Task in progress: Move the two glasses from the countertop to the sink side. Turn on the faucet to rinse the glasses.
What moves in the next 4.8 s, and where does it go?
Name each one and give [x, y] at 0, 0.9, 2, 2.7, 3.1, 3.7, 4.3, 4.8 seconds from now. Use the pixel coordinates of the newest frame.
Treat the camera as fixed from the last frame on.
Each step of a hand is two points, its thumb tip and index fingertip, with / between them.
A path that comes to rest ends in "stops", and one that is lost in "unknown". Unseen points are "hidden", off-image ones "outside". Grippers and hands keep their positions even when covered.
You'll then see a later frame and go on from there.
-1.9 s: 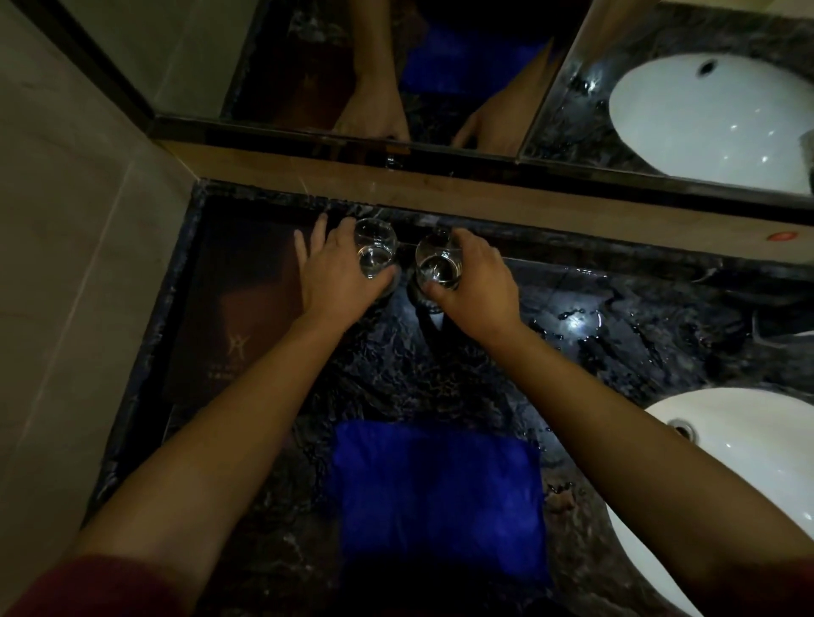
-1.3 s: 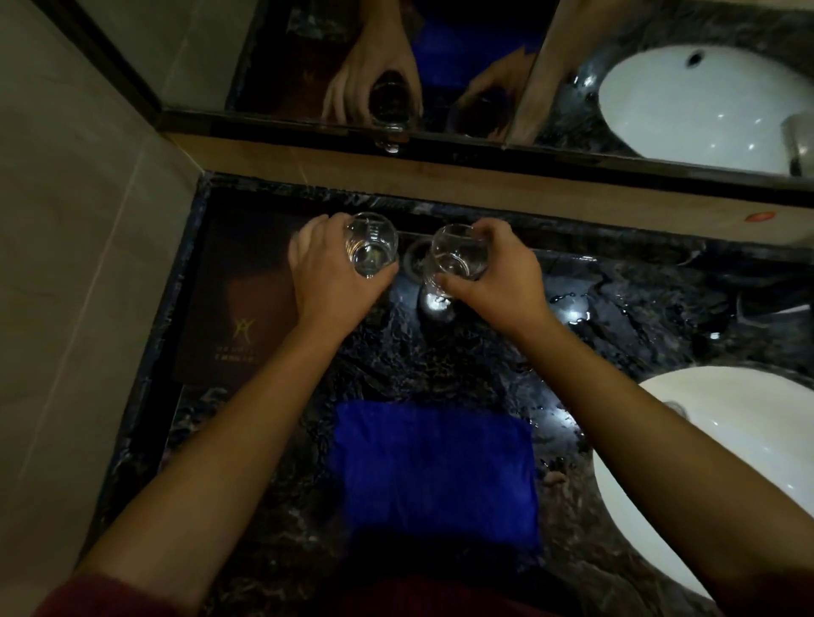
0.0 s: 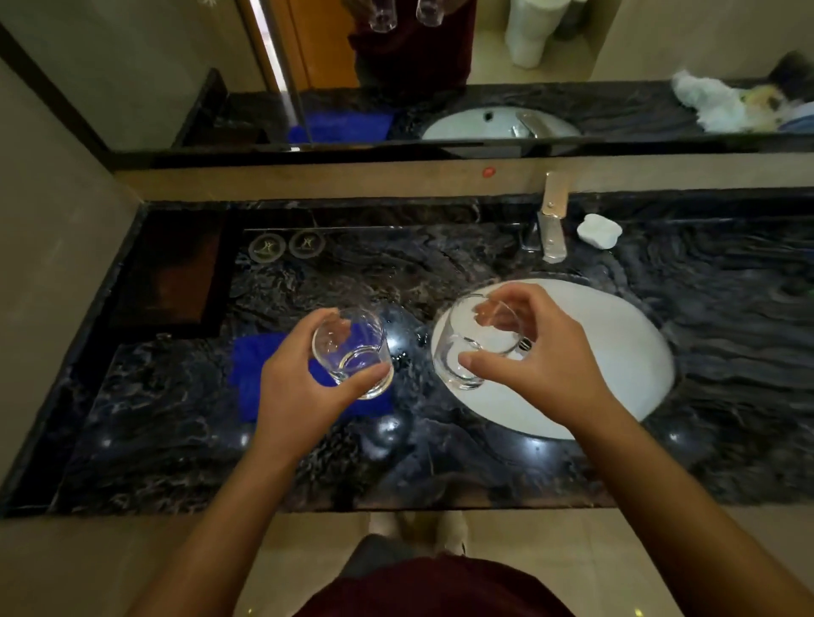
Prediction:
clear drinking glass: [352, 351] [507, 421] [482, 446] stops
clear drinking glass: [477, 337] [649, 442] [599, 455] [598, 454] [607, 454] [607, 454] [601, 452] [618, 440]
left hand: [384, 374]/[344, 315] [537, 451]/[501, 386] [509, 472]/[474, 418] [510, 476]/[470, 414] [599, 479]/[548, 407] [609, 494]/[563, 421] [596, 476]/[573, 429] [619, 464]/[592, 418]
right hand: [460, 368]/[487, 305] [626, 467]/[649, 407] [591, 483]/[597, 425] [590, 488]/[596, 420] [676, 455]/[659, 415] [645, 468]/[620, 434] [621, 474]/[617, 429] [628, 467]/[629, 419]

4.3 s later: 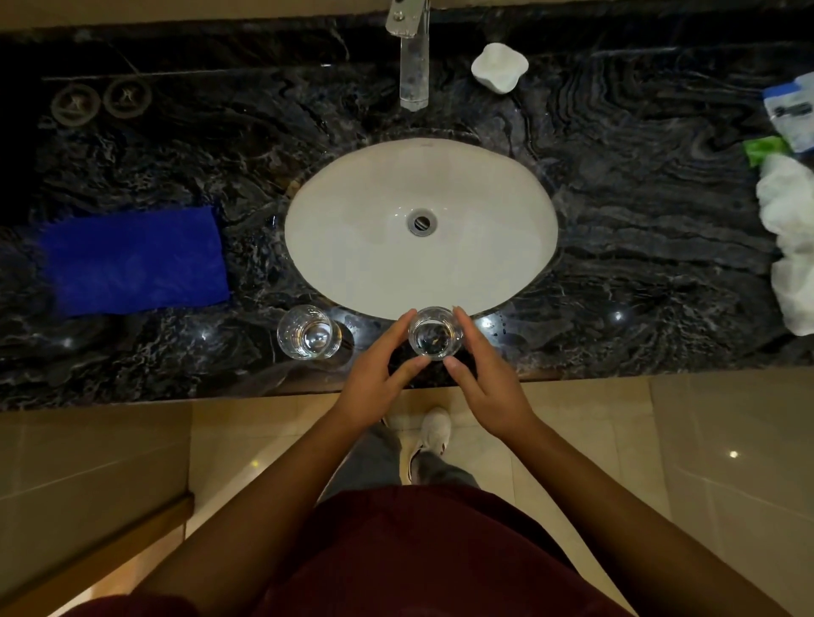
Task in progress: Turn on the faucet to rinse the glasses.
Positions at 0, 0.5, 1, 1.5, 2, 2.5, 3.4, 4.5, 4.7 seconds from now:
clear drinking glass: [434, 333] [440, 321] [457, 297] [438, 237] [379, 142] [400, 133] [400, 154] [414, 143] [414, 146]
chrome faucet lever: [406, 15] [406, 15] [406, 15] [406, 15] [406, 15] [406, 15] [406, 15] outside outside
left hand: [426, 357]/[415, 311] [435, 345]/[421, 299] [449, 326]/[418, 259] [420, 267]/[393, 203] [378, 170]/[365, 111] [403, 155]/[385, 103] [412, 162]/[385, 131] [426, 148]/[400, 120] [424, 148]/[400, 123]
right hand: [447, 354]/[458, 309] [447, 348]/[461, 297] [467, 337]/[494, 255] [451, 272]/[478, 189] [388, 169]/[409, 113] [409, 148]/[418, 109] [396, 62]/[396, 8] [407, 12]/outside [415, 13]/outside

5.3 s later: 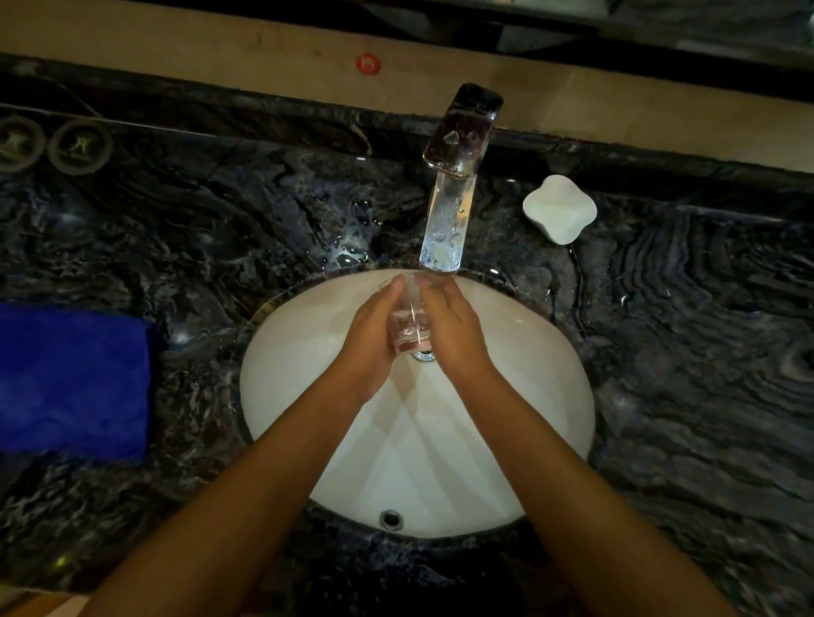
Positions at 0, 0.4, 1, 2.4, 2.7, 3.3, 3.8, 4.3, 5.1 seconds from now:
clear drinking glass: [411, 318] [418, 302] [415, 309] [427, 295] [424, 310] [435, 318] [432, 328] [422, 327] [424, 342]
left hand: [400, 282]/[424, 287] [405, 266]/[434, 281] [395, 267]/[414, 288] [408, 264]/[414, 288] [410, 285]/[412, 272] [411, 286]/[417, 298] [439, 342]/[438, 350] [381, 258]/[441, 316] [397, 294]/[444, 327]
right hand: [422, 280]/[412, 273] [407, 311]/[434, 272] [435, 307]/[418, 308] [428, 292]/[423, 294] [446, 269]/[424, 297] [456, 291]/[417, 300] [454, 291]/[409, 328] [456, 295]/[432, 318] [445, 315]/[438, 315]

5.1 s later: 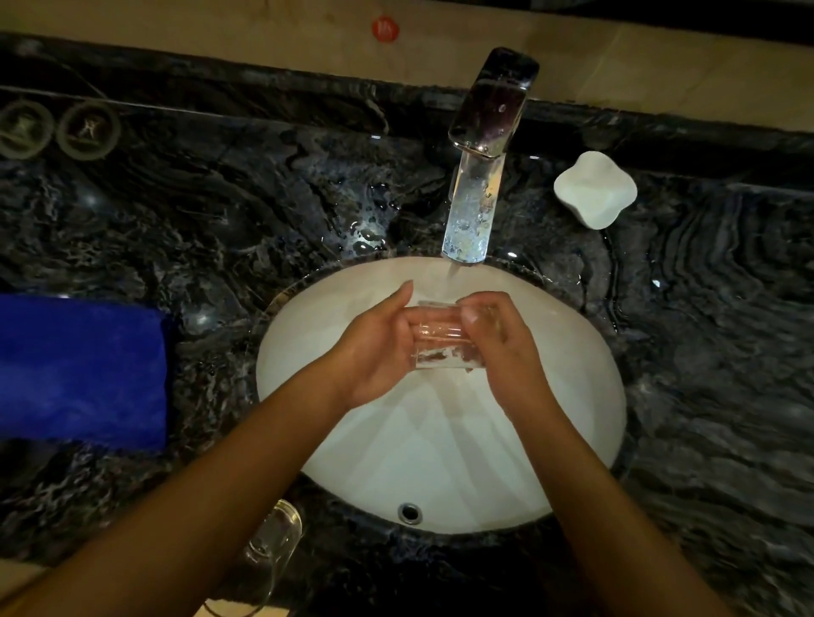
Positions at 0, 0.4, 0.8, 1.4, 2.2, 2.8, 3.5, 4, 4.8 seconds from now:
clear drinking glass: [445, 336] [455, 326] [454, 308] [456, 289] [436, 295] [434, 285] [442, 295] [446, 299] [456, 293]
left hand: [416, 285]/[466, 320] [458, 302]/[479, 328] [447, 302]/[450, 280] [440, 293]/[456, 288] [429, 310]/[446, 299] [405, 263]/[450, 274] [431, 298]/[454, 318] [428, 289]/[452, 306] [444, 257]/[438, 256]
right hand: [468, 308]/[461, 308] [479, 296]/[451, 316] [458, 278]/[419, 292] [475, 260]/[435, 278] [454, 265]/[434, 279] [449, 248]/[442, 249] [446, 266]/[439, 263] [433, 292]/[441, 268] [485, 252]/[460, 265]

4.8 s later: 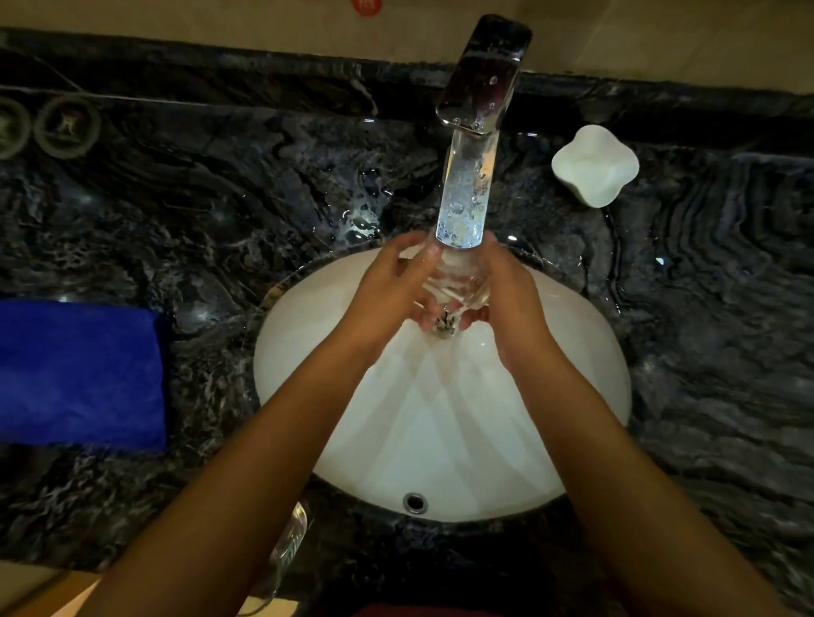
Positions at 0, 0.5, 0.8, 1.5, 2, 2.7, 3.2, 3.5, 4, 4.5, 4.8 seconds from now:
clear drinking glass: [282, 550] [282, 550] [282, 550] [282, 550] [282, 550] [263, 557] [340, 415] [387, 334] [446, 282] [446, 278] [446, 273]
clear drinking glass: [453, 280] [425, 311] [423, 319] [244, 380] [169, 461] [169, 467] [180, 461] [186, 457] [197, 450] stops
left hand: [438, 243]/[433, 243] [423, 248]/[417, 271] [417, 255]/[419, 299] [277, 403]/[237, 331] [194, 480]/[164, 415] [197, 489]/[167, 423] [198, 439]/[180, 387] [379, 365]/[360, 291] [441, 284]/[433, 238] [436, 254]/[436, 233] [466, 266]/[442, 235]
right hand: [481, 236]/[456, 252] [443, 282]/[395, 347] [448, 286]/[417, 369] [358, 406]/[353, 381] [321, 506]/[298, 458] [265, 590]/[217, 521] [307, 481]/[319, 376] [384, 350]/[401, 304] [476, 258]/[467, 246] [473, 241]/[460, 272] [486, 239]/[465, 296]

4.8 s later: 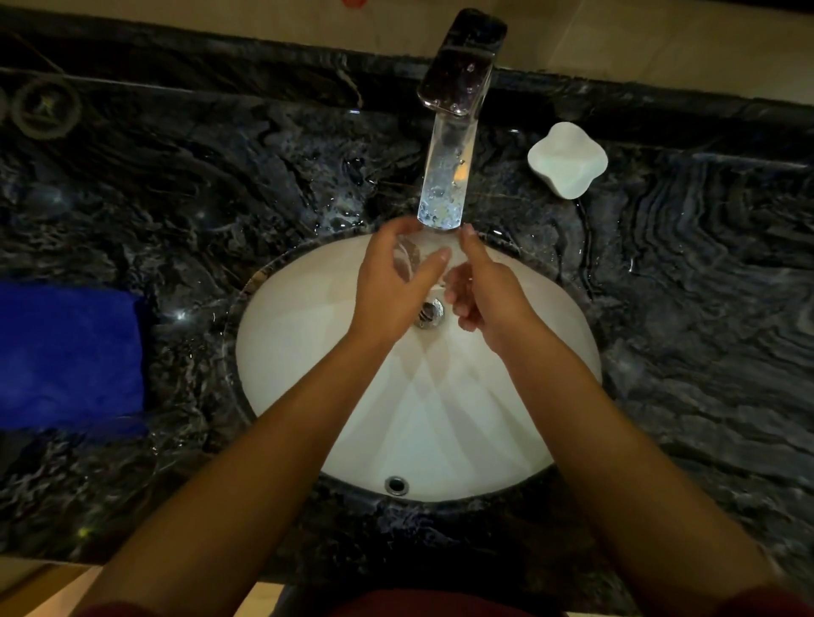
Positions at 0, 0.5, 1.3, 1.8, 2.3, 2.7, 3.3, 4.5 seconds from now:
clear drinking glass: [427, 261] [429, 269] [431, 267] [432, 267] [405, 265] [415, 265] [423, 272] [428, 269]
left hand: [446, 250]/[423, 221] [423, 237]/[420, 237] [425, 223]/[441, 249] [406, 233]/[410, 240] [388, 234]/[419, 249] [406, 236]/[438, 248] [409, 239]/[431, 264] [425, 249]/[435, 241]
right hand: [466, 225]/[445, 281] [434, 235]/[423, 264] [449, 243]/[454, 236] [428, 233]/[422, 242] [413, 293]/[407, 262] [402, 284]/[401, 288] [414, 292]/[403, 291] [425, 247]/[413, 257]

